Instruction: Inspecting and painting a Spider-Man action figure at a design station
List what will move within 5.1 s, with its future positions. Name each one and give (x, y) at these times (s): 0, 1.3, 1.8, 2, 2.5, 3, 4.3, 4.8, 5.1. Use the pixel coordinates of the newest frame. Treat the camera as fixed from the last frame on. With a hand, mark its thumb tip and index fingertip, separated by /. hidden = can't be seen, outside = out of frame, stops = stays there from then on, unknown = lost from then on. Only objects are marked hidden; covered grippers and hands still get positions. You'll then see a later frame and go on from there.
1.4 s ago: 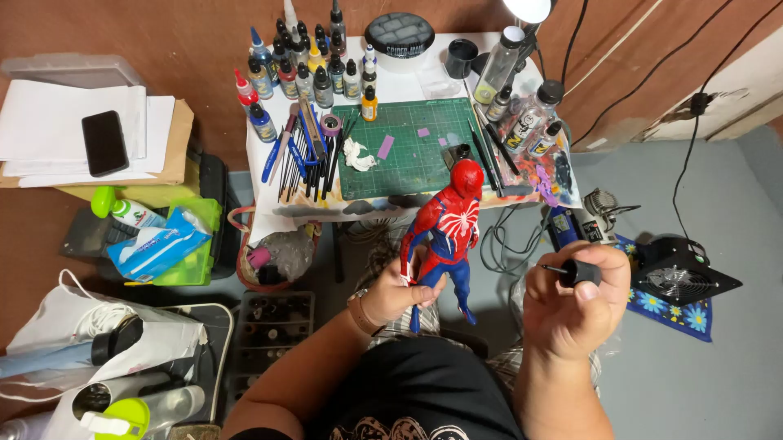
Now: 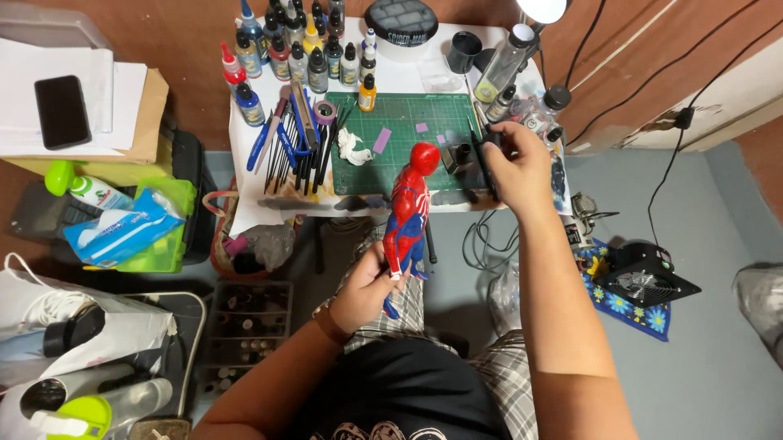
Spider-Man action figure: (410, 218) (428, 222) (469, 222) (486, 225) (467, 224) (468, 219) (470, 222) stops
black bottle cap with applicator brush: (495, 141) (494, 138) (638, 306) (620, 345) (584, 315) (578, 307) (560, 301) (556, 298) (555, 297)
left hand: (398, 269)/(401, 265) (425, 263)/(432, 255) (469, 268)/(446, 261) (491, 275)/(474, 256) (484, 265)/(469, 252) (479, 262)/(465, 249) (482, 266)/(467, 252) stops
right hand: (490, 146)/(495, 127) (485, 147)/(489, 127) (624, 323)/(650, 293) (598, 353)/(631, 328) (568, 319)/(600, 304) (559, 313)/(597, 301) (539, 301)/(574, 290) (536, 297)/(571, 286) (535, 296)/(569, 285)

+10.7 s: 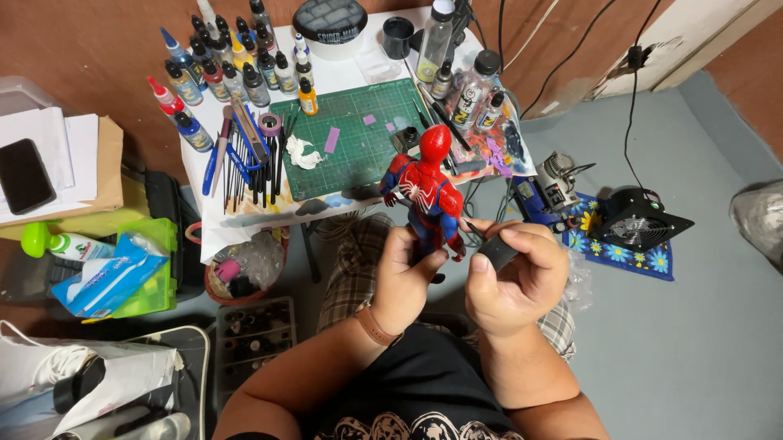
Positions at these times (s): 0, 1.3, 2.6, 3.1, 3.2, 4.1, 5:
black bottle cap with applicator brush: (495, 252) (490, 236) stops
right hand: (478, 254)/(509, 238) (472, 236)/(504, 223) (470, 239)/(501, 225) stops

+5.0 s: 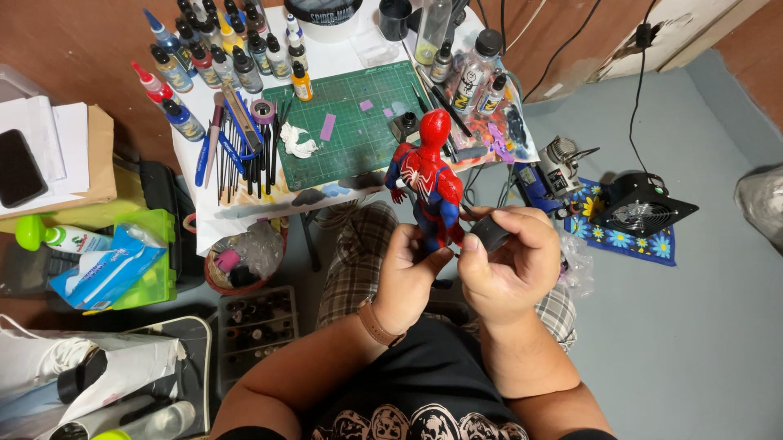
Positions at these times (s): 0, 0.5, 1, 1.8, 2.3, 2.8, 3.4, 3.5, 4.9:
Spider-Man action figure: (427, 189) (426, 190) (425, 189) (432, 192) (431, 192) (432, 192) (404, 191) (398, 190) (365, 196)
black bottle cap with applicator brush: (488, 232) (487, 232) (487, 232) (483, 222) (482, 223) (484, 225) (524, 197) (522, 183) (424, 109)
left hand: (450, 247)/(434, 239) (450, 248)/(433, 239) (449, 247)/(431, 239) (452, 250)/(431, 244) (451, 249)/(429, 243) (451, 249)/(428, 242) (428, 243)/(418, 233) (420, 242)/(411, 230) (364, 247)/(363, 232)
right hand: (470, 232)/(500, 218) (468, 232)/(497, 219) (470, 233)/(500, 219) (467, 222)/(496, 208) (466, 223)/(496, 209) (465, 224)/(494, 211) (504, 199)/(530, 185) (510, 186)/(532, 172) (415, 120)/(417, 103)

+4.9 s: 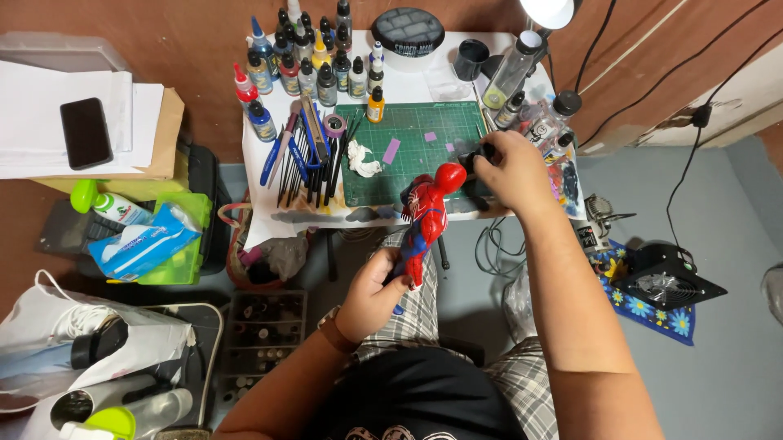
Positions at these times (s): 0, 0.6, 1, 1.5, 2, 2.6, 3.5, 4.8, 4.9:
Spider-Man action figure: (422, 226) (428, 237) (448, 252) (450, 250) (449, 242) (455, 207) (481, 139) (494, 196) (492, 204)
black bottle cap with applicator brush: (487, 152) (617, 239) (599, 331) (578, 320) (542, 335) (589, 313) (605, 205) (702, 271) (712, 318)
left hand: (412, 275)/(414, 261) (409, 281)/(404, 260) (420, 286)/(406, 261) (427, 286)/(409, 260) (434, 281)/(411, 261) (450, 267)/(433, 239) (556, 202)/(524, 181) (521, 231)/(524, 246) (522, 241)/(538, 254)
right hand: (477, 161)/(481, 144) (605, 248)/(626, 224) (586, 344)/(611, 315) (562, 328)/(588, 304) (520, 341)/(550, 317) (577, 321)/(605, 304) (586, 205)/(629, 205) (700, 277)/(726, 269) (684, 317)/(746, 322)

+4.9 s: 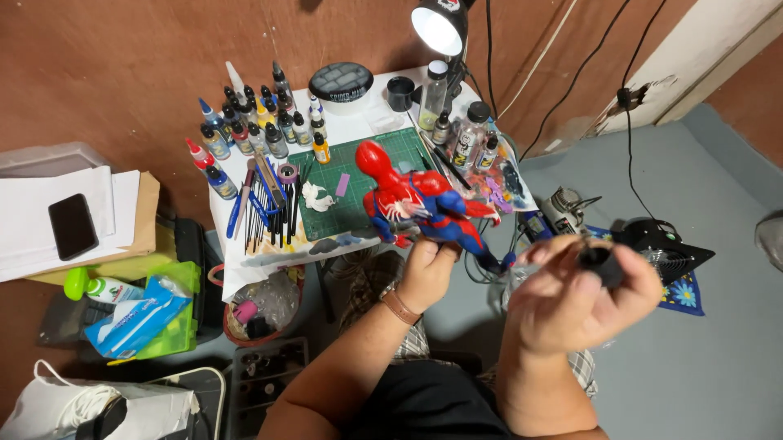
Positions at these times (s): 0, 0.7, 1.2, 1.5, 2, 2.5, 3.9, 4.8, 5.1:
Spider-Man action figure: (426, 211) (448, 255) stops
black bottle cap with applicator brush: (598, 263) (514, 307) (511, 311) (512, 310) (509, 305) stops
left hand: (459, 238)/(475, 247) (466, 262)/(484, 248) stops
right hand: (581, 268)/(620, 259) (496, 313)/(533, 295) (491, 314)/(529, 298) (491, 314)/(528, 298) (490, 306)/(528, 296) stops

